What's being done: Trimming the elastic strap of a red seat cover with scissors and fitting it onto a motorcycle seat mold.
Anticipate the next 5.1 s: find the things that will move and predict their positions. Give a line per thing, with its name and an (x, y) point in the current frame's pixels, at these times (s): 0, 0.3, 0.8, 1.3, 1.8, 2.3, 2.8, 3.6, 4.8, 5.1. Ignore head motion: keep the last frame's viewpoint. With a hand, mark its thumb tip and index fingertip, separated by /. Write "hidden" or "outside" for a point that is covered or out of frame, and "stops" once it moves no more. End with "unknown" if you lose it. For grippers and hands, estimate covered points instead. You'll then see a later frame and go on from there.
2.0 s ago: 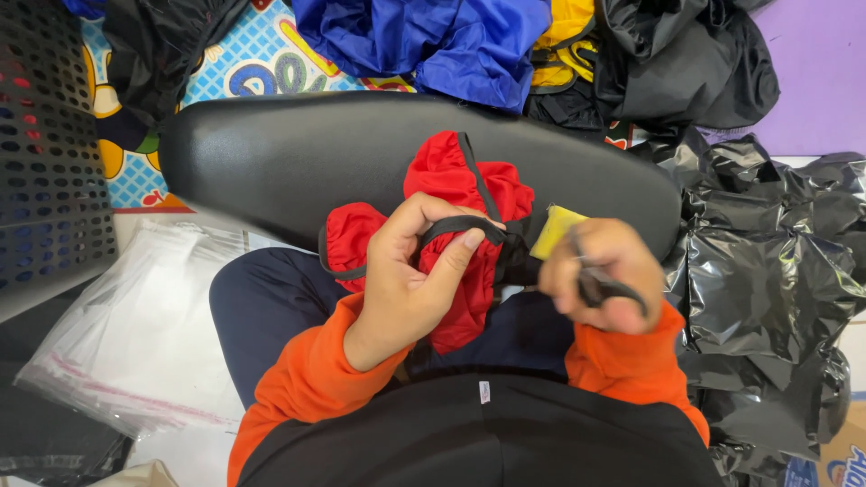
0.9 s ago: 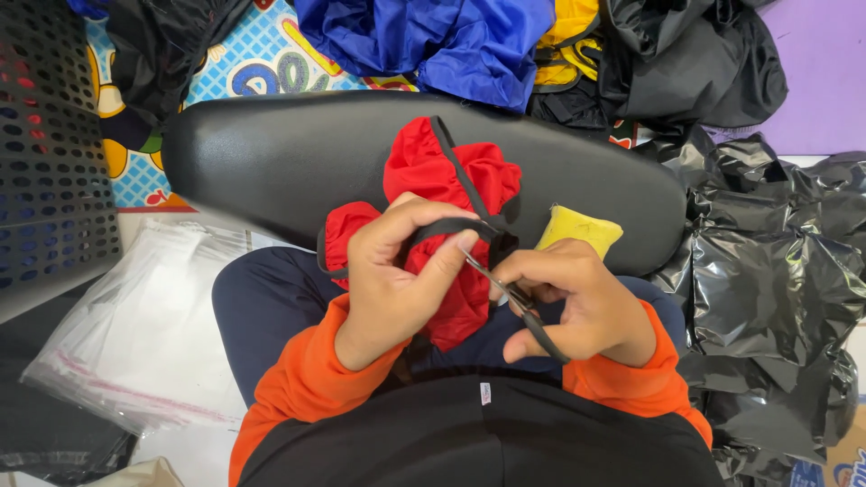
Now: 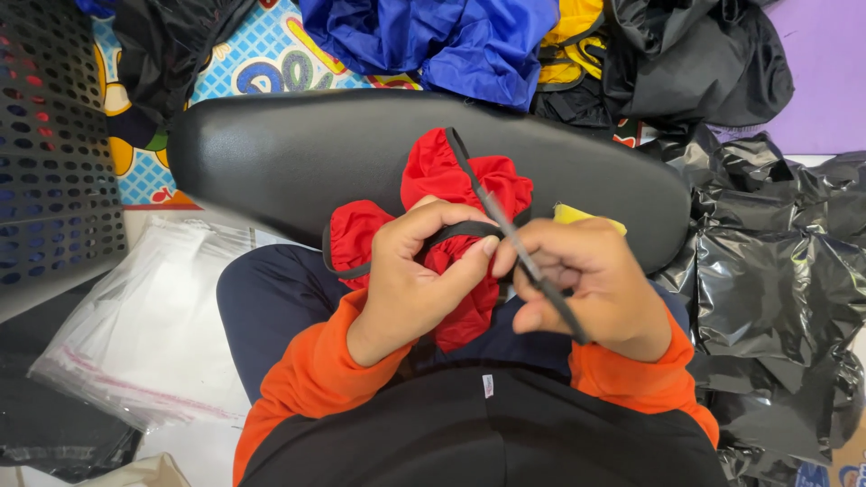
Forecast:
red seat cover with black elastic trim: (457, 223) (453, 223) (453, 233) (451, 248) (450, 233) (446, 228) (447, 222) (464, 208) (498, 193) (470, 215)
black-handled scissors: (528, 265) (719, 147) (701, 268) (551, 276) (536, 271) (545, 267) (543, 269) (681, 204) (688, 186) (557, 192)
left hand: (492, 244)/(494, 225) (481, 251)/(481, 230) (459, 242)/(457, 220) (459, 240)/(459, 217) (469, 254)/(473, 233) (471, 256)/(473, 236) (474, 259)/(476, 240) (453, 255)/(436, 262) (370, 243)/(378, 241) (399, 269)/(397, 225)
right hand: (506, 331)/(498, 278) (716, 206)/(656, 164) (661, 311)/(653, 257) (571, 339)/(545, 301) (588, 312)/(535, 304) (611, 305)/(551, 306) (601, 305)/(550, 307) (579, 240)/(616, 199) (619, 205)/(650, 166) (545, 231)/(556, 195)

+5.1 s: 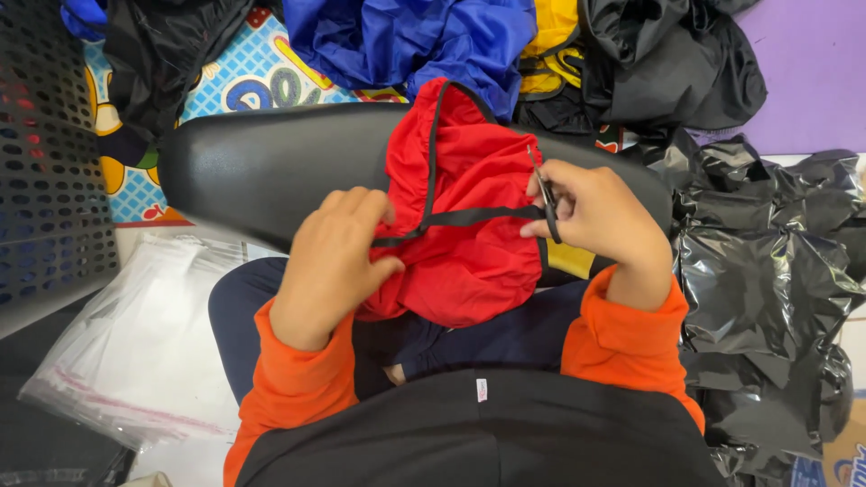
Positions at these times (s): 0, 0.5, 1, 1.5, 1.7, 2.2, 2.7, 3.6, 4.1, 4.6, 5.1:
red seat cover with black elastic trim: (460, 216) (470, 201) (461, 212) (479, 243) (484, 258) (480, 234) (438, 228) (504, 205) (456, 209) (392, 208) (492, 221)
black-handled scissors: (544, 192) (550, 123) (505, 135) (685, 163) (680, 165) (682, 162) (598, 205) (701, 130) (520, 160) (447, 209) (632, 197)
left hand: (392, 270)/(389, 227) (439, 254)/(452, 223) (469, 199)/(432, 171) (450, 241)/(455, 239) (425, 233)/(434, 166) (403, 283)/(427, 181) (423, 302)/(507, 255) (430, 249)/(452, 218) (421, 238)/(445, 202) (325, 185)/(331, 122) (457, 208)/(461, 164)
right hand: (534, 230)/(543, 195) (519, 149)/(545, 123) (493, 157)/(504, 133) (593, 178)/(652, 148) (585, 207)/(637, 164) (593, 164)/(658, 137) (522, 260)/(538, 192) (645, 118)/(686, 106) (492, 192)/(499, 150) (430, 227)/(442, 199) (563, 224)/(591, 190)

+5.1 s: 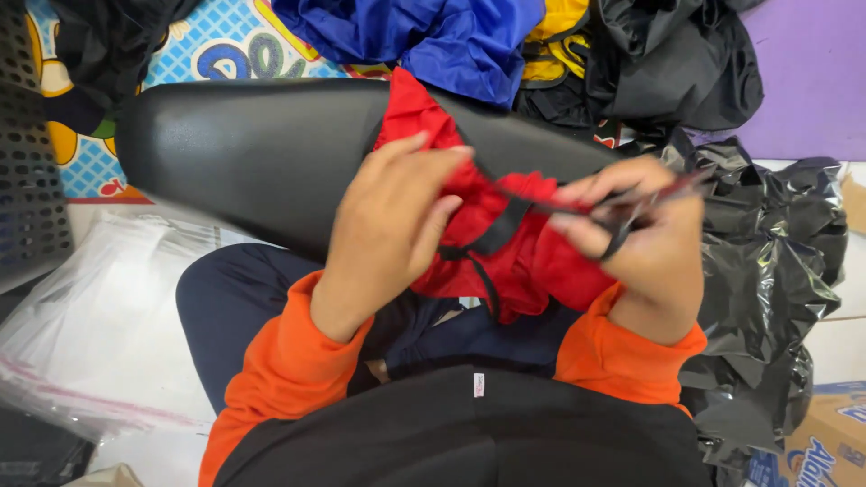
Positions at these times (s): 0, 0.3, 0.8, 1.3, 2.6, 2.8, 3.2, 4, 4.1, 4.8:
red seat cover with black elastic trim: (494, 223) (506, 242) (512, 252) (505, 233) (514, 207) (517, 204) (515, 202) (479, 310) (468, 345) (429, 469)
black-handled scissors: (643, 206) (667, 203) (761, 149) (731, 140) (753, 183) (763, 181) (797, 238) (806, 324) (794, 363) outside
left hand: (458, 207)/(465, 160) (474, 252)/(469, 245) (382, 320)/(372, 313) (414, 316)/(467, 231) (401, 267)/(413, 261) (391, 243)/(408, 230) (337, 220)/(330, 173) (341, 377)/(351, 378) (302, 443)/(315, 435) outside
right hand: (567, 228)/(600, 195) (585, 244)/(610, 212) (697, 215)/(713, 183) (683, 132)/(727, 99) (647, 172)/(718, 161) (664, 162)/(733, 155) (758, 214)/(818, 219) (738, 290)/(793, 292) (707, 341)/(776, 335) (648, 424)/(727, 456)

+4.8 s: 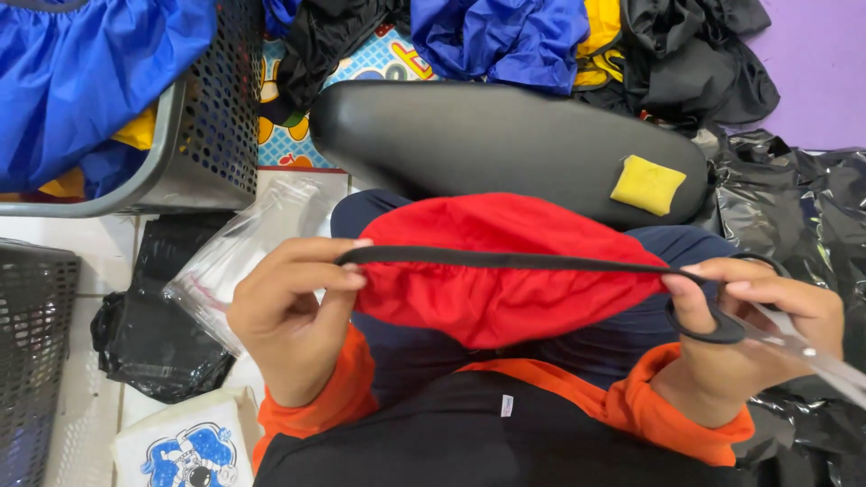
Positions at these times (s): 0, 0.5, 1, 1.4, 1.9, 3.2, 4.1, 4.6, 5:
red seat cover with black elastic trim: (501, 271) (518, 273) (522, 262) (536, 267) (528, 184) (528, 146) (556, 125) (571, 119) (622, 130)
black-handled scissors: (782, 338) (772, 290) (722, 285) (637, 233) (748, 77) (718, 68) (782, 72) (822, 178) (815, 156)
left hand: (359, 276)/(356, 272) (406, 300)/(432, 287) (479, 303)/(517, 288) (543, 244)/(571, 243) (510, 136)/(521, 123) (488, 98)/(501, 99) (487, 133)/(516, 77) (488, 92)/(496, 66) (493, 147)/(525, 148)
right hand: (676, 280)/(741, 286) (674, 245)/(739, 254) (628, 284)/(659, 246) (586, 268)/(582, 208) (645, 116)/(693, 70) (639, 89)/(680, 58) (702, 67)/(755, 52) (729, 150)/(826, 142) unknown

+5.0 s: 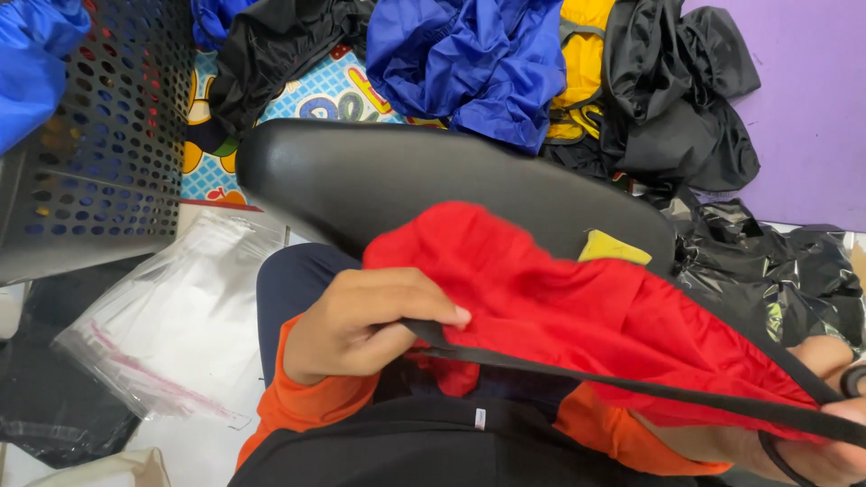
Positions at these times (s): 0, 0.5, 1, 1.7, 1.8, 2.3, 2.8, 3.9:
red seat cover with black elastic trim: (568, 318) (501, 268) (497, 256) (492, 252) (486, 251) (445, 265) (471, 288) (466, 290)
black-handled scissors: (784, 351) (776, 323) (763, 306) (752, 232) (753, 251) (529, 269) (592, 247) (592, 252)
left hand: (420, 315)/(457, 322) (432, 244)/(433, 233) (409, 240)/(414, 224) (441, 243)/(468, 214) (438, 247)/(468, 207) (460, 247)/(465, 214) (476, 267)/(487, 275) (469, 273)/(483, 276)

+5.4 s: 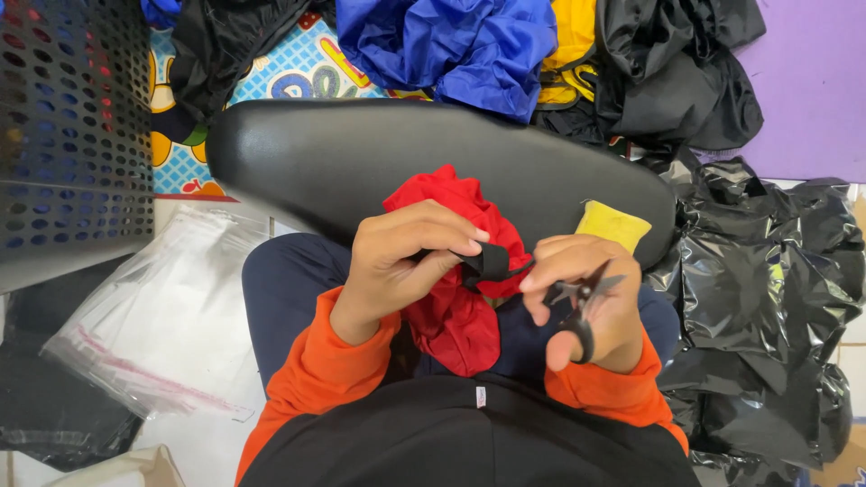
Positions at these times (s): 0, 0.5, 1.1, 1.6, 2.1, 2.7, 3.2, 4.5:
red seat cover with black elastic trim: (453, 271) (447, 263) (476, 223) (524, 215) (465, 204) (465, 177) (542, 183) (465, 319)
black-handled scissors: (582, 298) (535, 243) (755, 194) outside (636, 140) (607, 167) (711, 154) (796, 388)
left hand: (472, 248)/(479, 250) (438, 217)/(430, 209) (400, 175)/(402, 179) (390, 245)/(396, 265) (428, 172)/(427, 159) (512, 215)/(519, 183) (424, 222)/(386, 183) (382, 326)/(374, 340)
right hand: (547, 376)/(528, 288) (491, 260)/(501, 234) (674, 164)/(753, 154) (851, 217)/outside (593, 155)/(640, 132) (555, 180)/(563, 163) (659, 138)/(693, 140) (834, 399)/(855, 392)

